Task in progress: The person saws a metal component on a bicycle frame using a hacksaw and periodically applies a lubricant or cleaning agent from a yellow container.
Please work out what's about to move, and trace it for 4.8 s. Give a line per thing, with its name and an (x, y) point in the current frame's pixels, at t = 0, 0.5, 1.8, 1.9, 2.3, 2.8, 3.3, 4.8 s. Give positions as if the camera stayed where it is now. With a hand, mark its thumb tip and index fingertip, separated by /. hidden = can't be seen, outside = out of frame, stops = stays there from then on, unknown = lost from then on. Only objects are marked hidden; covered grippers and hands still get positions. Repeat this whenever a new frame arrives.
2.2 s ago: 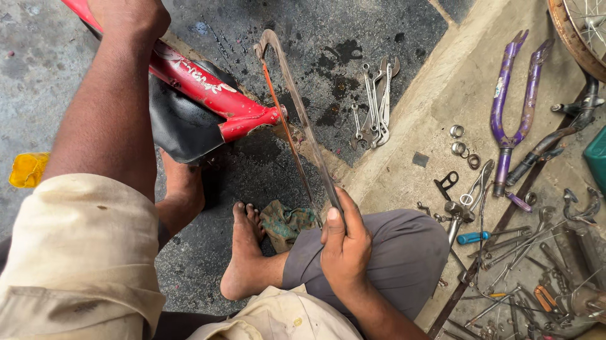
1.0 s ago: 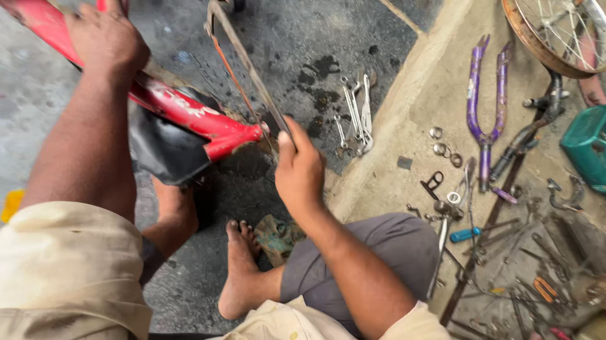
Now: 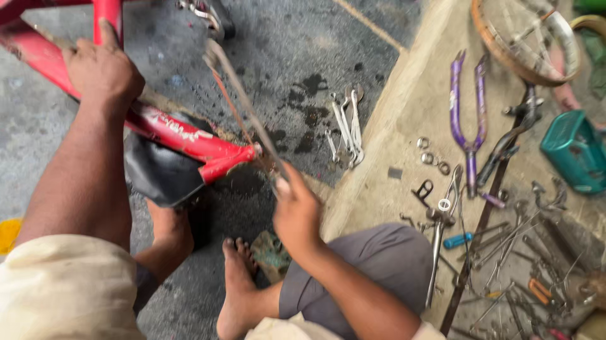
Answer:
hacksaw with orange blade: (246, 113) (267, 143) (268, 149) (255, 142) (286, 182) (287, 189) (280, 165) (291, 168)
red bicycle frame: (137, 113) (155, 122) (150, 111) (134, 114) (149, 111) (147, 111) (149, 109) (148, 106)
left hand: (134, 71)/(112, 27) (138, 67)/(117, 26) (100, 44)/(79, 6) (108, 49)/(91, 17) (131, 61)/(107, 15) (129, 55)/(107, 11) (133, 57)/(110, 12) (133, 60)/(108, 12)
right hand: (291, 190)/(294, 171) (299, 201)/(302, 181) (299, 210)/(301, 187) (294, 204)/(295, 183) (325, 257)/(327, 235) (325, 257)/(327, 232) (319, 236)/(320, 214) (330, 242)/(331, 221)

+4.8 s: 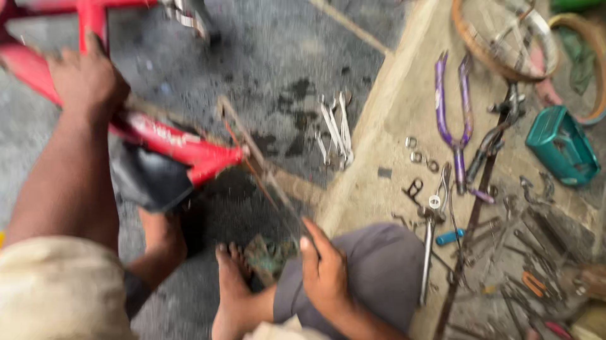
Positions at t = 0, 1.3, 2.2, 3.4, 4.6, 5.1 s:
hacksaw with orange blade: (262, 170) (259, 148) (252, 146) (324, 136) (262, 158) (259, 163)
red bicycle frame: (128, 121) (113, 105) (109, 110) (124, 114) (135, 124) (143, 122)
left hand: (111, 78)/(85, 35) (204, 131)/(198, 119) (220, 137)/(209, 133) (207, 142)/(204, 138) (191, 130)/(190, 128) unknown
right hand: (304, 241)/(305, 220) (284, 209)/(285, 182) (283, 191)/(281, 172) (338, 164)/(336, 155) (301, 201)/(297, 184) (298, 215)/(296, 196)

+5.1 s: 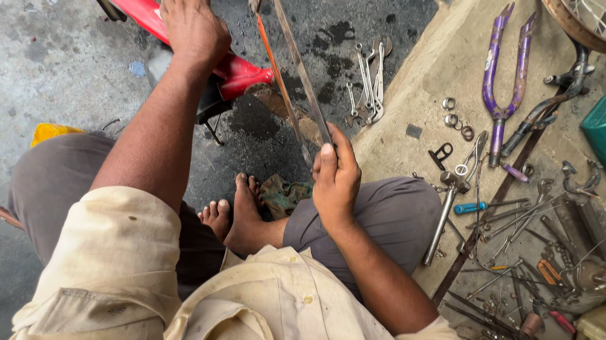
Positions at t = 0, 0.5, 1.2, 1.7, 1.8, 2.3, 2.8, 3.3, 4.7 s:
hacksaw with orange blade: (293, 80) (289, 57) (277, 36) (274, 24) outside (267, 6) (263, 2) (267, 21) (286, 56)
red bicycle frame: (168, 23) (175, 26) (159, 20) (158, 6) (156, 11) (157, 13) (160, 22) (157, 26) (160, 29)
right hand: (326, 145)/(327, 125) (326, 128)/(330, 105) (312, 89)/(318, 72) (305, 66)/(311, 49) (289, 39)/(293, 28) (302, 43)/(304, 35) (294, 41)/(299, 30) (300, 50)/(310, 37) (322, 96)/(326, 84)

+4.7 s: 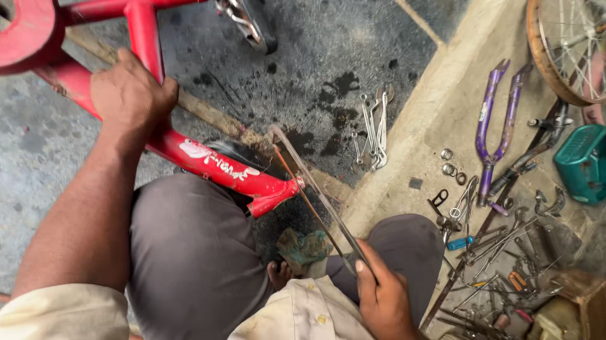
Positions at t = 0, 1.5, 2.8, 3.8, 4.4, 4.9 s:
hacksaw with orange blade: (313, 196) (305, 186) (268, 135) (271, 139) (269, 140) (266, 137)
right hand: (355, 256)/(355, 234) (344, 248)/(345, 228) (309, 189)/(310, 174) (313, 198)/(311, 184) (302, 187)/(301, 173) (297, 179)/(296, 165)

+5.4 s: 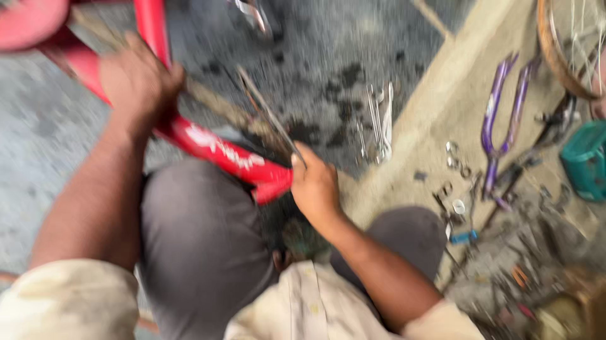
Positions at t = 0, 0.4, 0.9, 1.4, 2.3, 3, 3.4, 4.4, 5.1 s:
hacksaw with orange blade: (268, 118) (300, 155) (302, 179) (309, 181) (321, 187) (281, 133) (319, 195) (318, 197) (282, 141)
red bicycle frame: (172, 127) (175, 130) (166, 138) (171, 132) (165, 110) (161, 128) (164, 122) (154, 117) (163, 126)
left hand: (170, 69)/(134, 53) (174, 68)/(139, 55) (165, 63)/(124, 51) (169, 69)/(134, 56) (159, 51)/(142, 54) (163, 64)/(134, 53) (164, 58)/(131, 48) (157, 53)/(123, 44) (156, 52)/(117, 36)
right hand: (300, 165)/(298, 150) (332, 206)/(333, 188) (333, 222)/(333, 204) (341, 234)/(343, 217) (355, 251)/(356, 232) (320, 195)/(321, 181) (347, 241)/(347, 224) (355, 253)/(354, 238) (323, 210)/(325, 194)

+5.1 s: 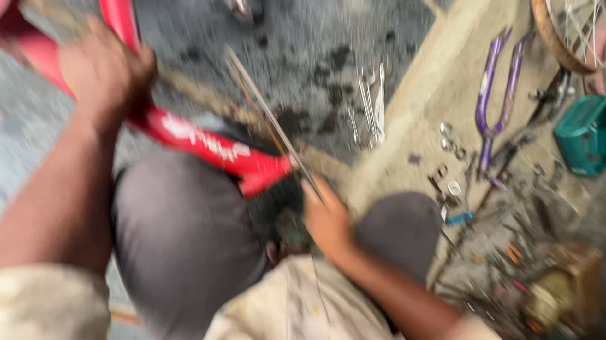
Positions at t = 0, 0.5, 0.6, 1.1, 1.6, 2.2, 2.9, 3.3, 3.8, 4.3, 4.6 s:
hacksaw with orange blade: (267, 121) (285, 102) (312, 102) (364, 112) (368, 107) (366, 110) (366, 90) (371, 90) (368, 108) (344, 118) (344, 123)
red bicycle frame: (147, 115) (144, 102) (137, 103) (132, 108) (113, 105) (111, 87) (113, 90) (117, 75) (119, 84) (98, 104) (98, 104)
left hand: (132, 37)/(90, 21) (134, 39)/(96, 28) (133, 38)/(93, 26) (132, 43)/(90, 30) (112, 40)/(75, 20) (88, 13)/outside (107, 17)/(73, 0) (117, 9)/outside (58, 78)/(38, 51) (77, 244)/outside (66, 227)/(33, 227)
right hand: (313, 189)/(315, 174) (330, 181)/(328, 162) (365, 203)/(362, 180) (378, 133)/(371, 129) (380, 132)/(372, 127) (375, 135)/(370, 128) (370, 120)/(373, 109) (408, 133)/(399, 122) (417, 185)/(405, 171) (396, 155)/(389, 156) (398, 161)/(392, 162)

